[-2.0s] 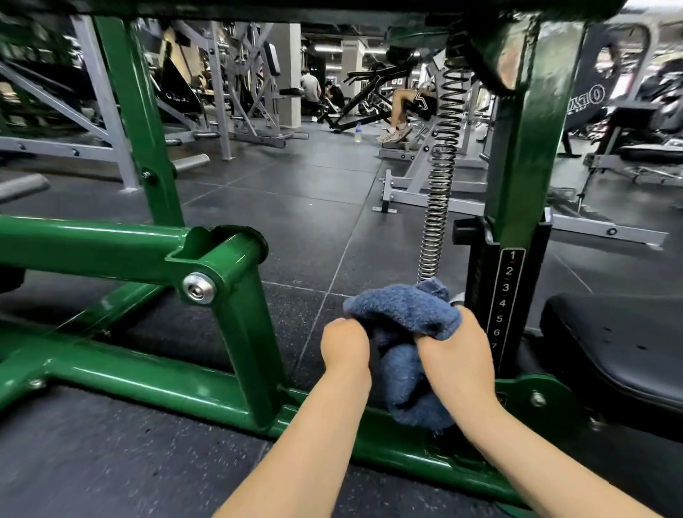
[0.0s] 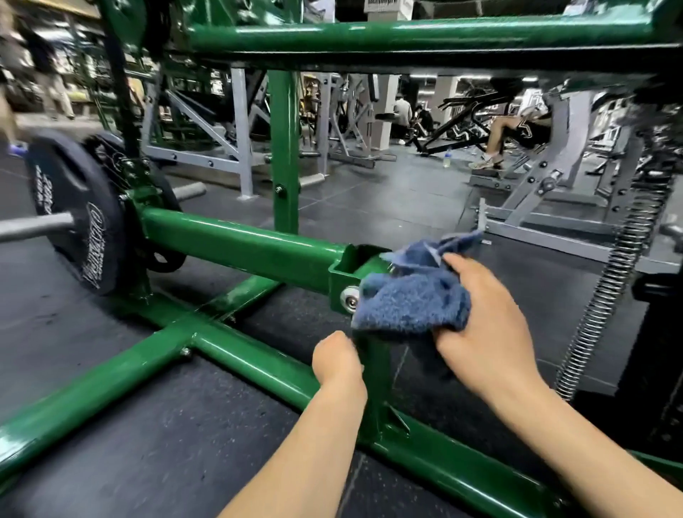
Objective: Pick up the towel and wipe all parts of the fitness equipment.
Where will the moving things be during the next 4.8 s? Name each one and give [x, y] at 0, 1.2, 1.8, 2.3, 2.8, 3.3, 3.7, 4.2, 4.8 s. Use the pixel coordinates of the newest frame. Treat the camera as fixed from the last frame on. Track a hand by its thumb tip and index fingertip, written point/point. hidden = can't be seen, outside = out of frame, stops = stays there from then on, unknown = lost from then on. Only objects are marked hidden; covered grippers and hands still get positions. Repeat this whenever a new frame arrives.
blue towel: [414, 293] [311, 247] [304, 271] [273, 275] [242, 245] [249, 235] [243, 250] [232, 246] [194, 242]
left hand: [342, 338]/[350, 338] [252, 315]/[277, 320] [246, 281]/[267, 286] [235, 268]/[246, 268] [216, 218]/[194, 226] [238, 256]/[234, 228] [206, 278]/[214, 252] [215, 281]/[217, 273] [165, 273]/[170, 256]
right hand: [439, 322]/[439, 254] [307, 277]/[292, 249] [301, 278]/[295, 268] [291, 265]/[271, 233] [252, 245]/[244, 210] [216, 224]/[231, 205] [237, 277]/[244, 228] [235, 279]/[222, 230] [197, 267]/[191, 226]

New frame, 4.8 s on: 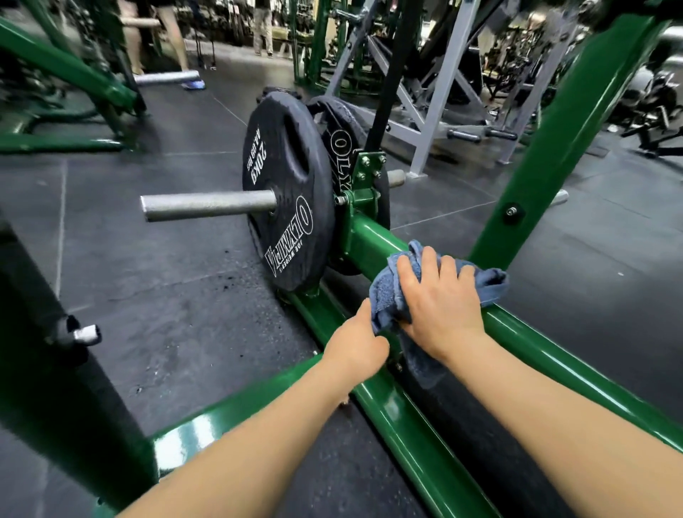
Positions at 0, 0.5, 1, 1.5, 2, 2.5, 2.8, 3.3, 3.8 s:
blue towel: [418, 299] [359, 253] [377, 262] [365, 250] [408, 285] [533, 382] [528, 381] [503, 346] [673, 485]
left hand: [376, 340]/[381, 308] [343, 288]/[342, 257] [361, 300]/[352, 254] [352, 284]/[342, 241] [391, 326]/[385, 293] [495, 424]/[502, 399] [491, 429]/[496, 386] [514, 444]/[478, 358] outside/[638, 479]
right hand: [410, 333]/[418, 270] [360, 255]/[360, 224] [367, 276]/[380, 229] [347, 258]/[367, 220] [397, 309]/[413, 250] [523, 422]/[548, 338] [518, 412]/[538, 331] [490, 382]/[520, 318] [663, 517]/outside

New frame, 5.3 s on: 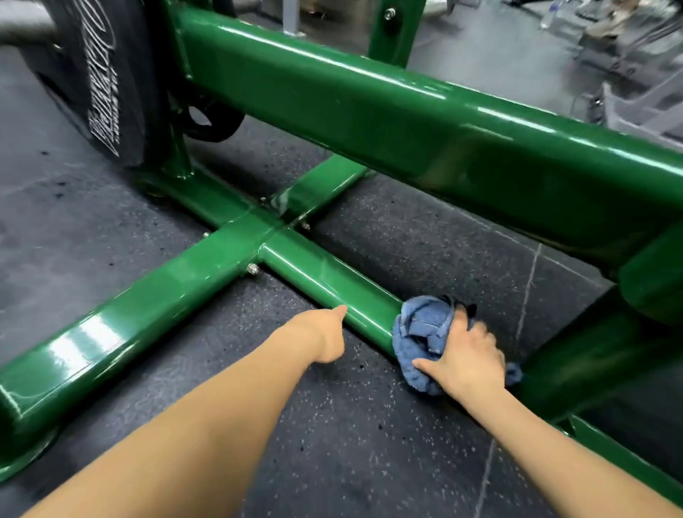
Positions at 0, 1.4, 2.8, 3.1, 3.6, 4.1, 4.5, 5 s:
blue towel: [429, 340] [446, 343] [434, 364] [377, 321] [288, 256] [346, 309] [310, 275] [301, 271]
left hand: [329, 335]/[342, 298] [366, 361]/[387, 319] [323, 318]/[331, 278] [290, 315]/[290, 274] [237, 296]/[238, 255] [219, 305]/[225, 266] [229, 308]/[228, 265] [244, 286]/[233, 243]
right hand: [411, 354]/[464, 303] [430, 351]/[486, 331] [447, 405]/[460, 341] [388, 355]/[399, 304] [298, 263]/[311, 225] [356, 327]/[370, 287] [308, 276]/[333, 246] [308, 280]/[316, 240]

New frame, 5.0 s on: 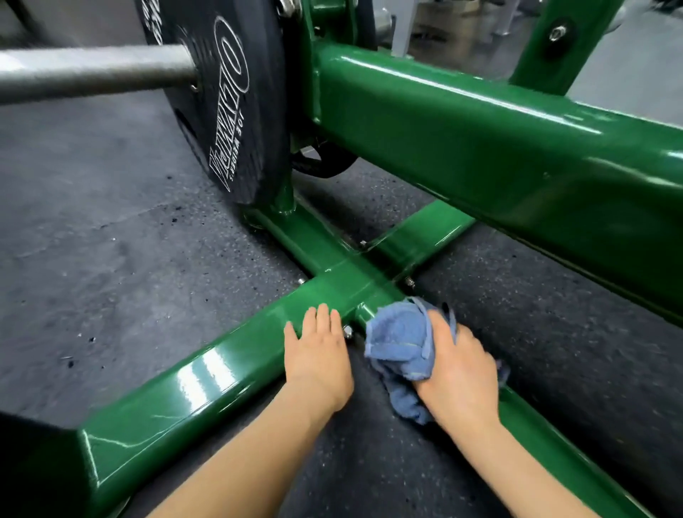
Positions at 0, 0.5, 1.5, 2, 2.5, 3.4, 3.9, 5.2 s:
blue towel: [406, 347] [389, 297] [609, 475] [400, 316] [343, 250] [312, 240] [258, 316] [313, 301]
left hand: [338, 357]/[331, 301] [340, 359]/[332, 300] [455, 442]/[482, 379] [328, 331]/[318, 282] [331, 318]/[310, 275] [331, 323]/[291, 267] [282, 372]/[246, 314] [247, 395]/[204, 327]
right hand: [413, 361]/[428, 311] [389, 295]/[408, 273] [612, 470]/[673, 484] [401, 309]/[427, 288] [333, 253]/[363, 218] [314, 245]/[320, 220] [257, 328]/[268, 305] [322, 335]/[320, 261]

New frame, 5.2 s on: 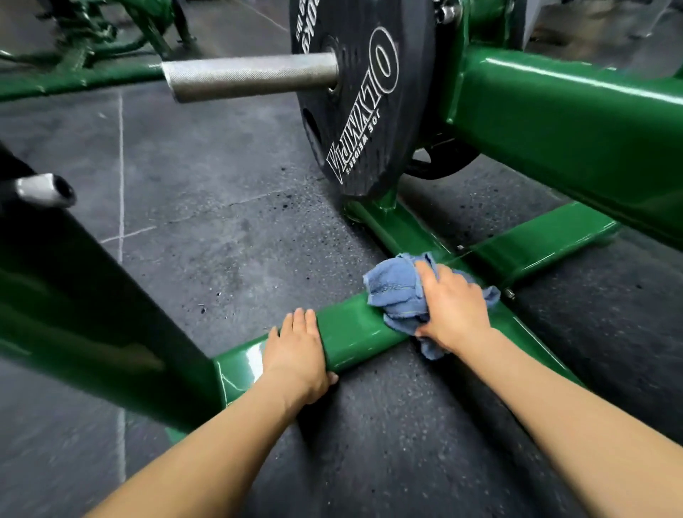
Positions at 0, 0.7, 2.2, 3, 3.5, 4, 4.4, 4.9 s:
blue towel: [408, 296] [381, 291] [237, 345] [309, 355] [315, 392] [311, 409] [324, 404] [389, 295]
left hand: [338, 369]/[308, 301] [269, 370]/[268, 326] [292, 426]/[264, 364] [254, 480]/[252, 409] [242, 512]/[244, 470] [246, 466]/[247, 435] [266, 443]/[263, 376] [273, 445]/[260, 381]
right hand: [412, 330]/[420, 259] [382, 304]/[386, 276] [245, 350]/[231, 335] [332, 375]/[299, 324] [336, 393]/[309, 387] [318, 409]/[306, 411] [338, 393]/[313, 386] [396, 317]/[396, 271]

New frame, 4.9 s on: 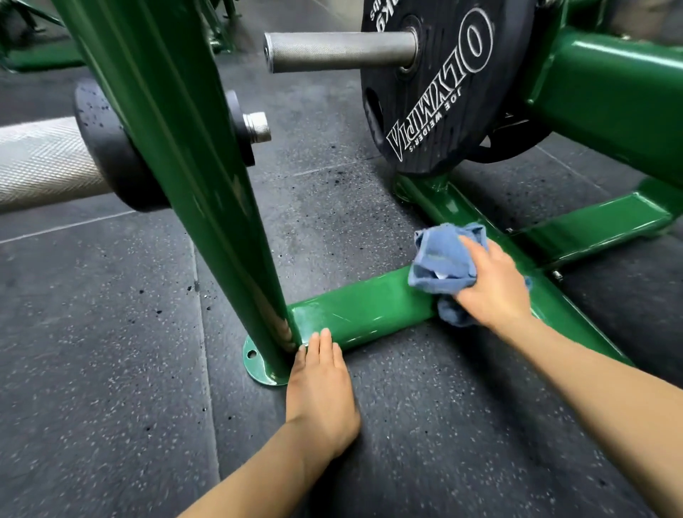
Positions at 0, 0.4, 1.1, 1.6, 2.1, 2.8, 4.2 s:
blue towel: [448, 265] [336, 313] [314, 345] [294, 288] [311, 314] [315, 308] [175, 387]
left hand: [346, 379]/[334, 326] [340, 387]/[333, 335] [257, 391]/[253, 353] [241, 321]/[244, 293] [227, 295]/[218, 255] [263, 305]/[184, 226] [180, 336]/[202, 318]
right hand: [454, 285]/[456, 243] [344, 323]/[322, 292] [300, 342]/[313, 326] [282, 285]/[287, 270] [296, 304]/[297, 302] [297, 308]/[301, 302] [147, 385]/[177, 359]

